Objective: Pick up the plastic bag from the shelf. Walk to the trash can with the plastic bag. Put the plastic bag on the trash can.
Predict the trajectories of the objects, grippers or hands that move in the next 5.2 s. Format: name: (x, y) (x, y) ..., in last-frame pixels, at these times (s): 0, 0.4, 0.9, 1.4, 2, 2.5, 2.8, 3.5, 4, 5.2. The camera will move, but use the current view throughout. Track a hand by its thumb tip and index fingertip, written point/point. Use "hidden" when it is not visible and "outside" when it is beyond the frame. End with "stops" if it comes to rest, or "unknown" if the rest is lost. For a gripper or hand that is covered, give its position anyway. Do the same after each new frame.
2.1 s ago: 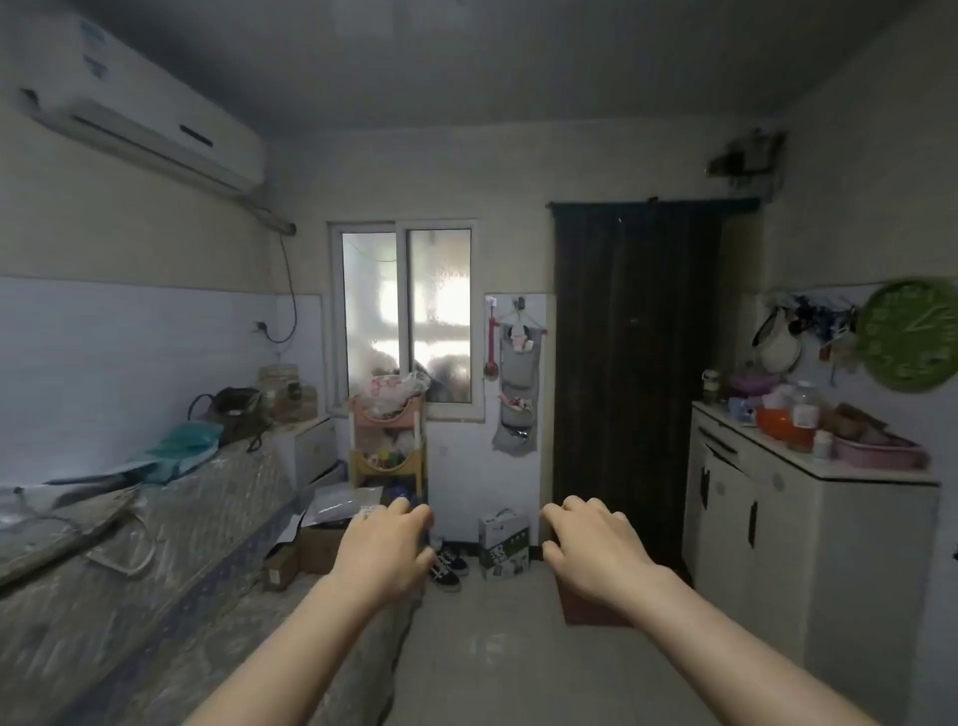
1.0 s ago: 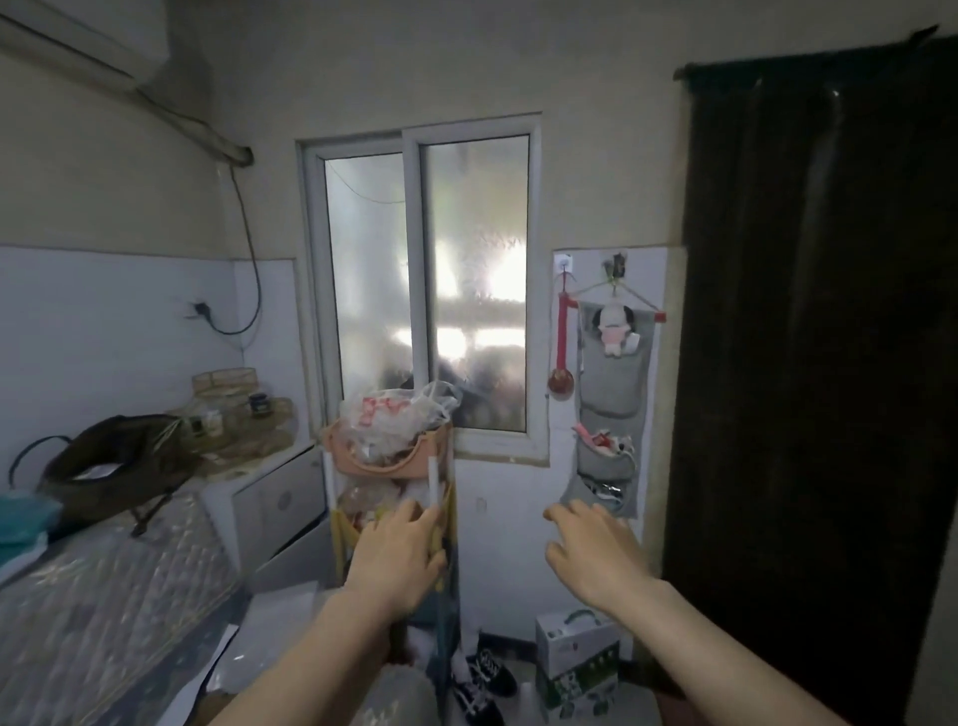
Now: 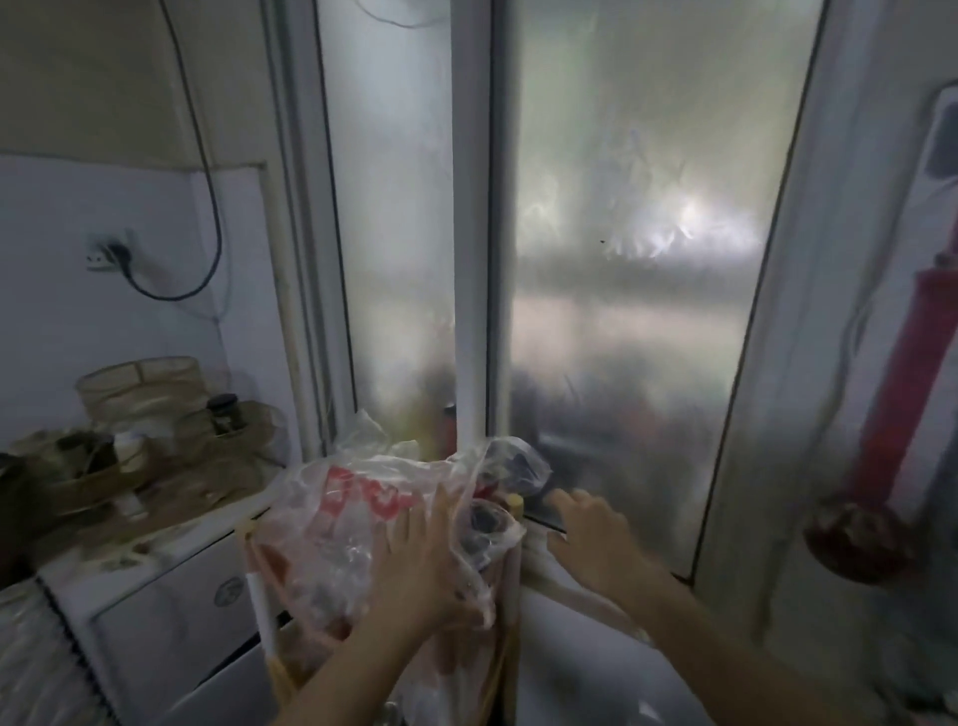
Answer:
clear plastic bag with red print: (382, 524) (410, 505) (435, 464) (555, 388) outside hidden hidden hidden hidden hidden
left hand: (487, 591)/(439, 483) (422, 444)/(422, 429) (506, 399)/(495, 337) (551, 313)/(551, 310) outside unknown
right hand: (547, 522)/(545, 498) (496, 447)/(492, 442) (463, 425)/(459, 426) (581, 377)/(646, 337) outside unknown

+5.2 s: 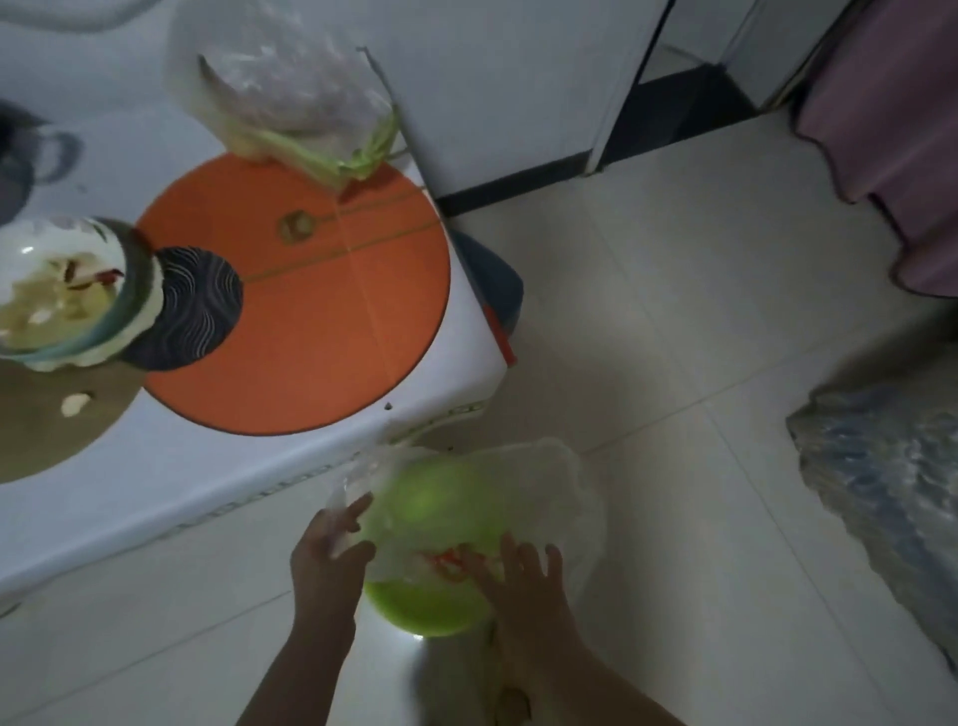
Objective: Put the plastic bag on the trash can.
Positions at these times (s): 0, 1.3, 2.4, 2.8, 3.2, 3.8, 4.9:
clear plastic bag with red print: (467, 524) (431, 544) (421, 539) (432, 565) (431, 569) (427, 579) (427, 577)
left hand: (371, 557)/(367, 523) (372, 566)/(349, 532) (406, 594)/(401, 575) (404, 634)/(402, 627) (393, 628)/(395, 639) (385, 629)/(394, 611) (378, 574)/(361, 548)
right hand: (505, 642)/(474, 592) (479, 547)/(473, 485) (489, 570)/(483, 545) (493, 620)/(490, 590) (491, 600)/(498, 612) (516, 548)/(508, 546) (381, 529)/(352, 518)

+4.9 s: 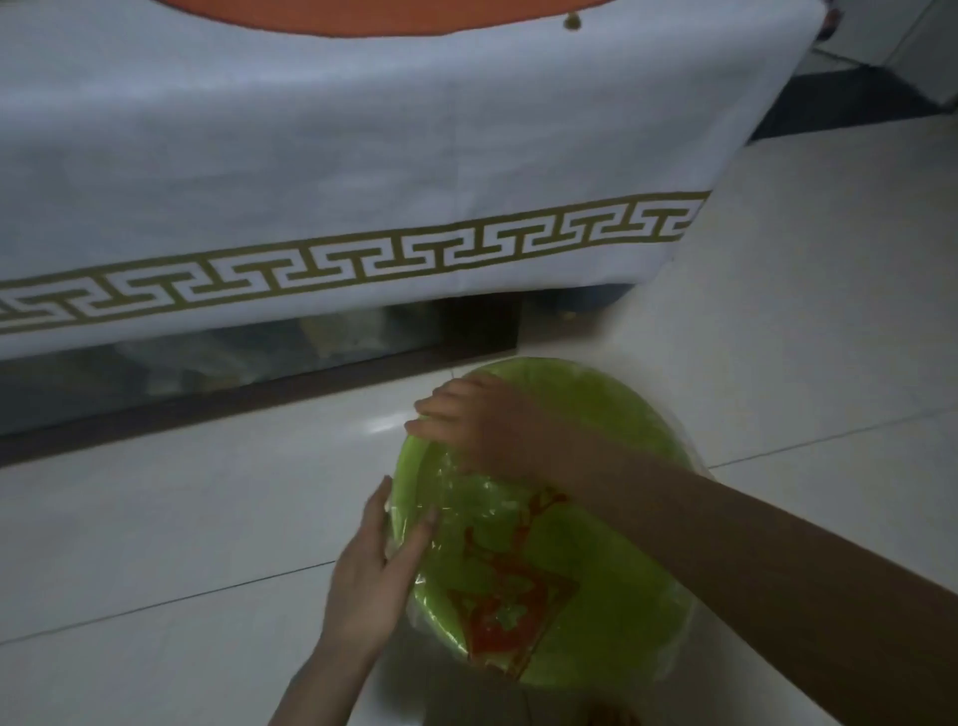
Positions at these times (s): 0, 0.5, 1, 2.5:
green plastic trash can: (545, 524) (545, 524) (534, 505) (530, 548)
left hand: (440, 510)/(410, 478) (431, 429)/(386, 387) (589, 394)/(629, 366) (495, 415)/(486, 382)
right hand: (452, 445)/(406, 413) (528, 382)/(543, 311) (664, 449)/(654, 415) (662, 487)/(672, 476)

